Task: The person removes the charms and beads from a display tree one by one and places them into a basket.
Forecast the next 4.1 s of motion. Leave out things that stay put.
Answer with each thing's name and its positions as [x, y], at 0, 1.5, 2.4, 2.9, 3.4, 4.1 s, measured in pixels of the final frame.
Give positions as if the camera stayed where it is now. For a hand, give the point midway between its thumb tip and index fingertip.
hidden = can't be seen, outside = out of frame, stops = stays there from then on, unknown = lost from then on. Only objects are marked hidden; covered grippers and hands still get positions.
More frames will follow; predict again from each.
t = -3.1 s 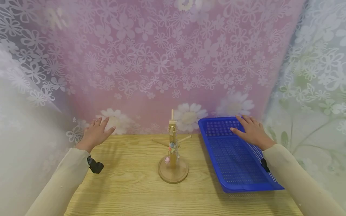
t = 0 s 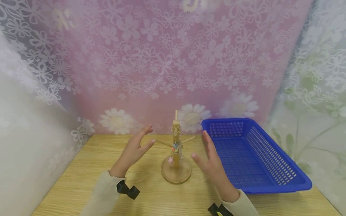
clear bead bracelet: [182, 154] [182, 153] [182, 153] [183, 152] [185, 150] [189, 144]
left hand: [158, 132] [166, 138] stops
right hand: [202, 141] [184, 153] [185, 155] [187, 153] [190, 148] [195, 141]

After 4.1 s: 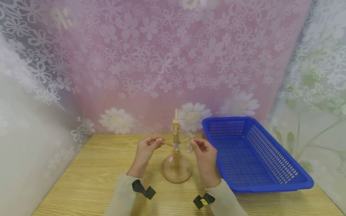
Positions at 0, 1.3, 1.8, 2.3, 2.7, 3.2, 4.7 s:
clear bead bracelet: [190, 143] [198, 137] [201, 135] [209, 135] [217, 134] [223, 131] [232, 132]
right hand: [195, 140] [202, 133] [206, 132] [216, 134] [225, 134] [230, 128] [236, 127]

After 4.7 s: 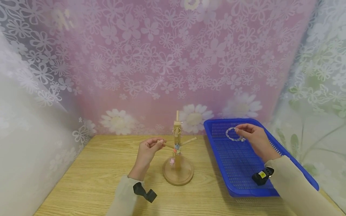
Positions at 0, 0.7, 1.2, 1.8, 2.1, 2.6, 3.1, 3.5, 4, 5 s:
clear bead bracelet: [234, 134] [233, 144] [231, 155] [235, 158] [234, 156] [231, 166] stops
right hand: [238, 129] [237, 140] [236, 150] [241, 152] [242, 152] [240, 147] [232, 141] [224, 139] [215, 138] [198, 148]

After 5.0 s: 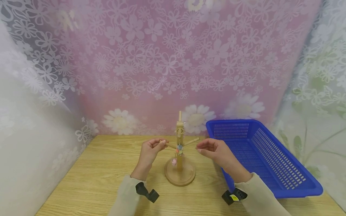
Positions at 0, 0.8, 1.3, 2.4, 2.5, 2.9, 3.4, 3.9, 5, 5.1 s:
right hand: [201, 148] [188, 156] [187, 156] [183, 155] [183, 155] [183, 155] [183, 155] [185, 155] [187, 150] [187, 150]

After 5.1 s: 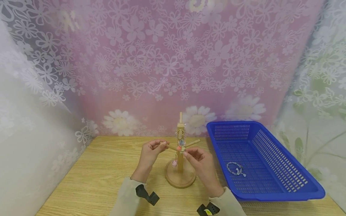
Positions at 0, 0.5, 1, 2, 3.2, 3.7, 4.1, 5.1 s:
colorful cartoon cat keychain: [181, 146] [182, 145] [183, 143] [184, 142] [186, 141] [187, 141] [187, 141] [197, 143]
right hand: [188, 152] [189, 151] [190, 150] [190, 149] [193, 148] [194, 147] [195, 147] [205, 150]

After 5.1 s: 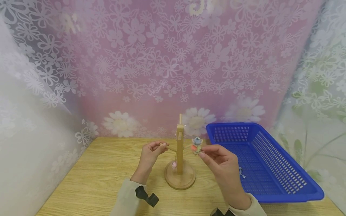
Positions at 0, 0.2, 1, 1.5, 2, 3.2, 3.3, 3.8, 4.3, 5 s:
colorful cartoon cat keychain: [196, 145] [204, 145] [222, 143] [232, 139] [238, 136] [241, 131] [240, 131] [237, 131] [238, 139] [235, 146]
left hand: [171, 144] [170, 144] [170, 144] [171, 144] [171, 144] [170, 144] [170, 144] [170, 145] [170, 149] [173, 153]
right hand: [204, 151] [211, 152] [230, 150] [239, 146] [245, 143] [250, 134] [248, 134] [245, 134] [246, 140] [245, 146]

